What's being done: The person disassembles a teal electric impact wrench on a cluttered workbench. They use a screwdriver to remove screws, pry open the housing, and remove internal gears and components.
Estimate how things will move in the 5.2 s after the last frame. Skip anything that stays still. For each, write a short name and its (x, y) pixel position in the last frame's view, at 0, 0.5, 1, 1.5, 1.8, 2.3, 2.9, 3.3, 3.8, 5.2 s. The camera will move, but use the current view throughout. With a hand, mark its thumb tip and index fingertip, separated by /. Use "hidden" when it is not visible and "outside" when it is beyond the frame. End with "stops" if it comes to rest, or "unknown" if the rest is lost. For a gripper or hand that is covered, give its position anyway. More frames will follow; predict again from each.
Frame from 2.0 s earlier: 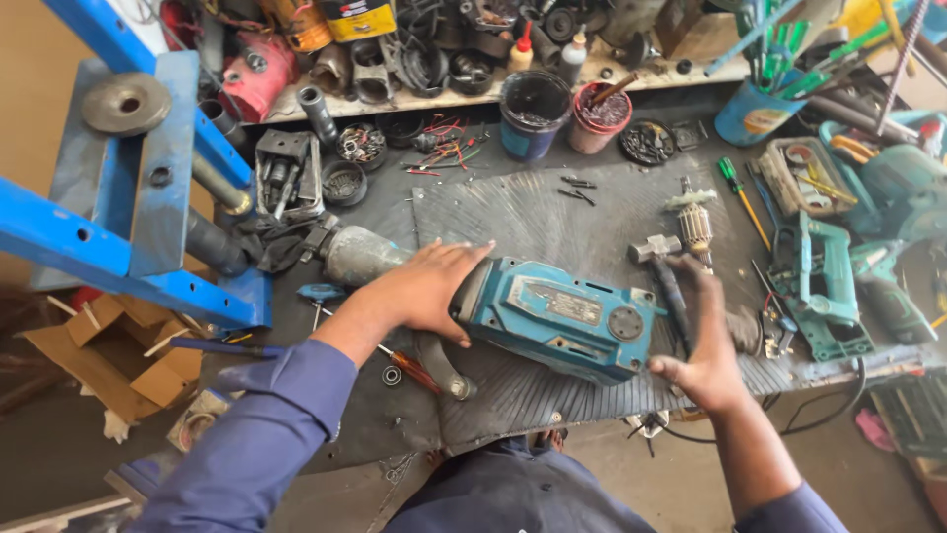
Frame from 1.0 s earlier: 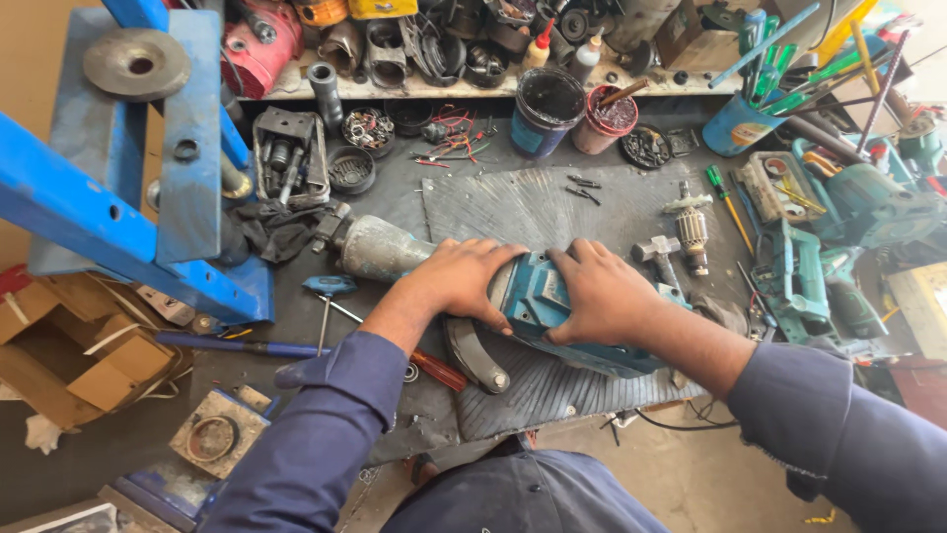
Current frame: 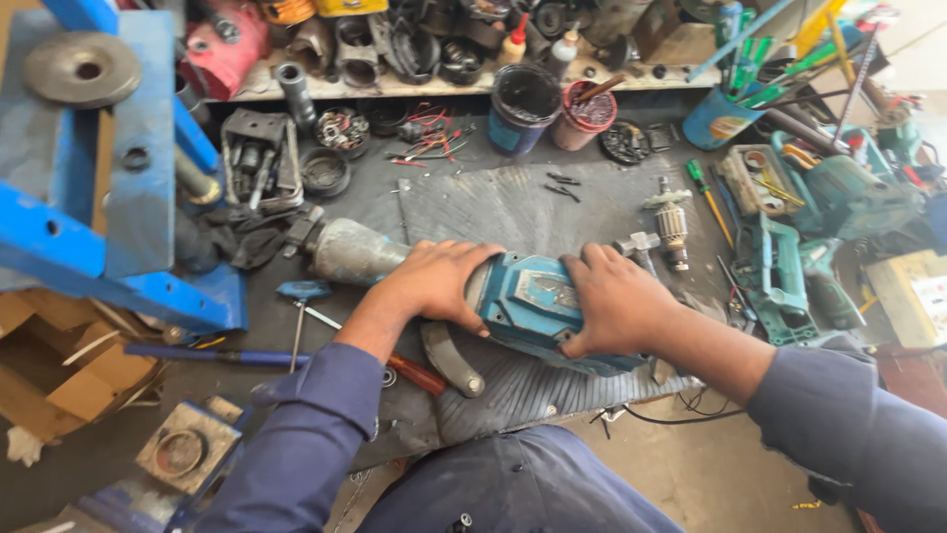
teal electric impact tool: (506, 296) (521, 291) (537, 291) (559, 292) (552, 293) (507, 291) (498, 313) (497, 319) (522, 316) (502, 320)
left hand: (479, 336)/(497, 248) (484, 329)/(503, 243) (655, 388)/(674, 279) (646, 381)/(705, 292) (634, 382)/(671, 291) (477, 414)/(395, 404) (450, 405)/(421, 381) (509, 440)/(494, 391) (580, 439)/(565, 395) (606, 382)/(606, 342)
right hand: (567, 351)/(570, 263) (648, 342)/(692, 233) (623, 368)/(641, 278) (623, 386)/(618, 290) (623, 387)/(621, 291) (584, 352)/(615, 283) (603, 364)/(582, 385) (643, 391)/(653, 373) (630, 342)/(623, 330) (606, 363)/(607, 339)

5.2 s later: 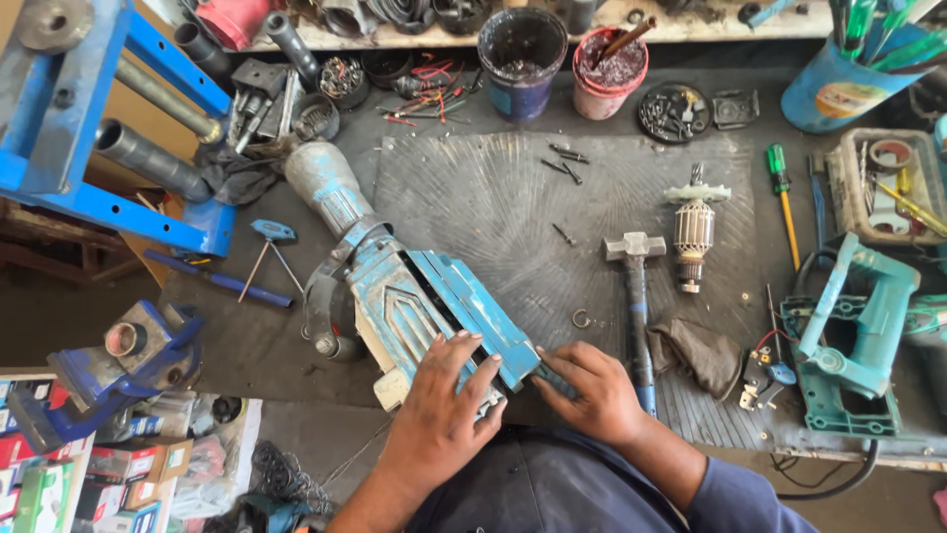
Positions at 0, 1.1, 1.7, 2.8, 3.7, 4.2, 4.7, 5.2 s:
teal electric impact tool: (407, 303) (398, 306) (400, 295) (395, 302) (409, 293) (401, 302) (398, 295) (338, 297)
left hand: (502, 402)/(497, 356) (489, 427)/(501, 389) (497, 404)/(507, 381) (503, 413)/(511, 385) (499, 401)/(501, 371) (498, 399)/(501, 378) (501, 387)/(504, 359) (468, 307)/(467, 229)
right hand: (537, 382)/(542, 354) (537, 393)/(547, 365) (536, 373)/(540, 342) (553, 365)/(551, 342) outside outside unknown

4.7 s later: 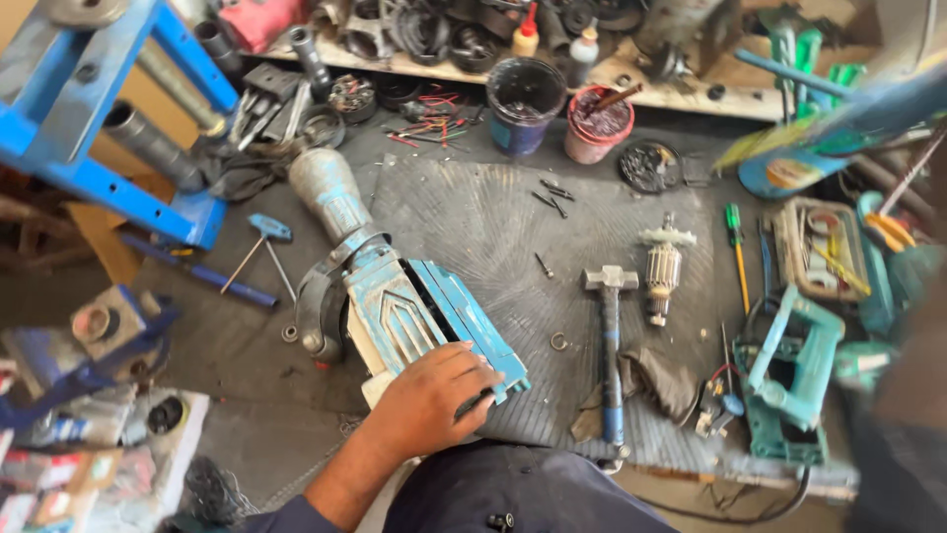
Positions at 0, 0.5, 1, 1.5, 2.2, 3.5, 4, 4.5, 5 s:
teal electric impact tool: (400, 303) (367, 293) (421, 356) (414, 334) (427, 345) (449, 313) (423, 298) (408, 331) (400, 326)
blue-handled screwdriver: hidden (455, 275) (413, 288) (394, 251) (392, 281) (474, 237) (480, 248) (443, 228) (428, 181)
left hand: (487, 399)/(493, 372) (485, 312)/(487, 244) (362, 301)/(449, 309) (335, 256)/(431, 261) (334, 267)/(424, 309) (509, 232)/(505, 250) (523, 225)/(506, 242) (374, 202)/(380, 218) (411, 140)/(406, 167)

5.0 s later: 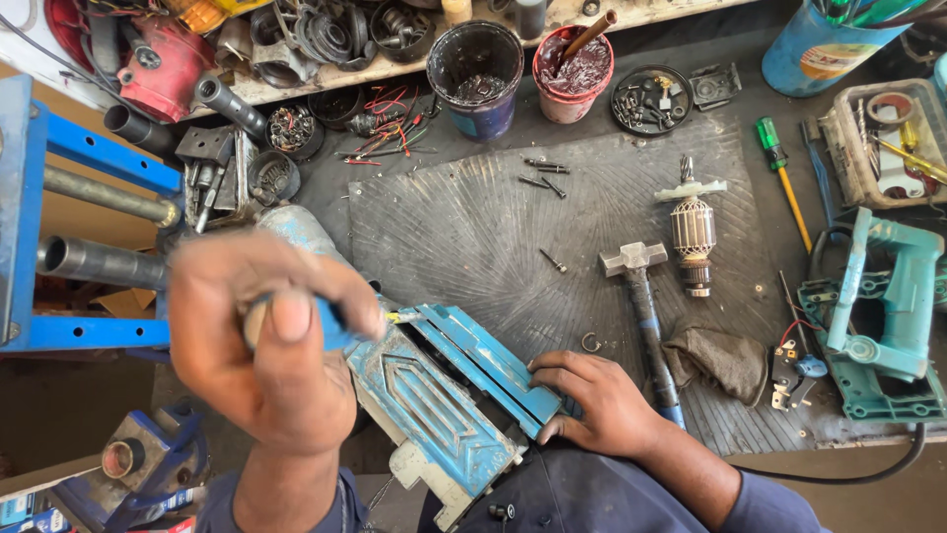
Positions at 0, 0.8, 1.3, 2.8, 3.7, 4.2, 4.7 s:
blue-handled screwdriver: (329, 323) (355, 343) (395, 390) (342, 350) (350, 343) (317, 377) (406, 429)
left hand: (272, 303)/(303, 301) (249, 328)/(267, 343) (282, 417)/(304, 426) (323, 407)/(287, 426) (416, 306)/(390, 316) (355, 338)/(334, 364) (310, 496)/(318, 480)

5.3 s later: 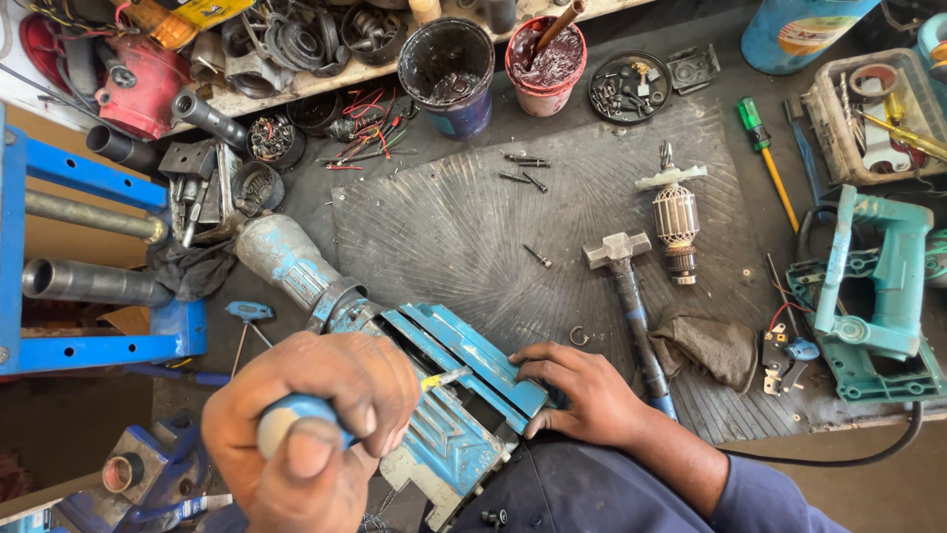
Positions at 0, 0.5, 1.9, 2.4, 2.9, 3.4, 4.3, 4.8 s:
teal electric impact tool: (423, 373) (424, 380) (403, 371) stops
blue-handled screwdriver: (314, 417) (305, 358) (398, 466) (426, 456) (371, 455) (325, 497) (448, 489) (471, 464)
dark green-handled screwdriver: hidden hidden hidden hidden outside (442, 351) (157, 295) (204, 332)
left hand: (305, 449)/(359, 425) (335, 388)/(346, 409) (454, 464)/(432, 427) (469, 450)/(400, 427) (413, 489)/(350, 459) (351, 495)/(244, 286) (109, 336)/(229, 282) (89, 368)/(277, 349)
right hand: (527, 437)/(522, 376) (527, 438)/(521, 377) (708, 254)/(750, 215) unknown

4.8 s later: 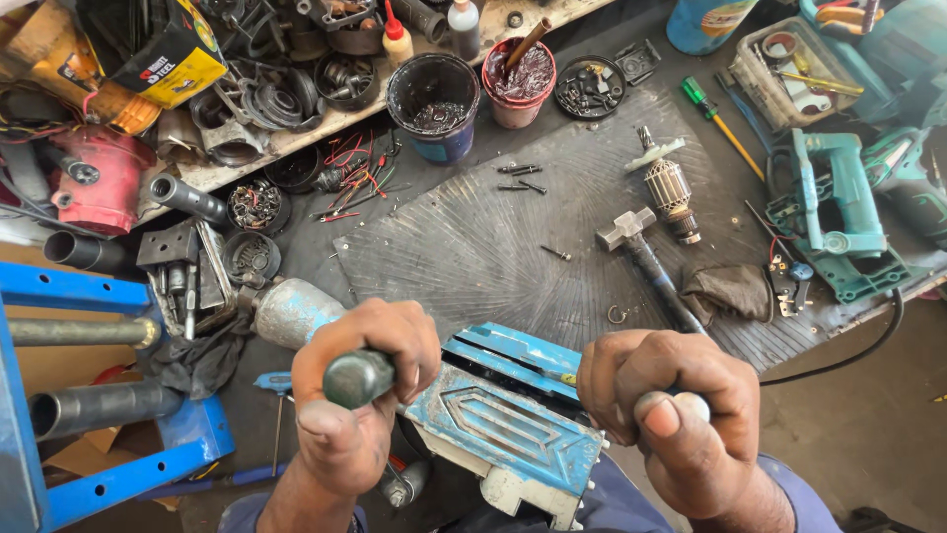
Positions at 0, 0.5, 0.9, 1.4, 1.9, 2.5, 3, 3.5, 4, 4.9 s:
blue-handled screwdriver: (681, 407) (679, 410) (680, 412) (700, 370) (707, 363) (701, 381) (697, 362) (697, 342) (691, 349) (673, 373)
dark green-handled screwdriver: (363, 376) (382, 371) (410, 368) (427, 389) (405, 410) (428, 407) (404, 440) (416, 440) (406, 343) (419, 317)
left hand: (306, 428)/(409, 382) (330, 358)/(400, 395) (376, 367)/(417, 389) (399, 517)/(378, 496) (431, 420)/(407, 430) (406, 506)/(405, 496) (422, 455)/(411, 444) (381, 512)/(379, 503) (403, 331)/(394, 374) (424, 302)/(408, 349)
right hand: (660, 406)/(633, 418) (655, 409)/(634, 425) (653, 417)/(634, 431) (683, 360)/(649, 386) (697, 358)/(654, 392) (687, 368)/(656, 399) (681, 343)/(648, 388) (669, 325)/(645, 373) (665, 327)/(650, 376) (649, 357)/(640, 390)

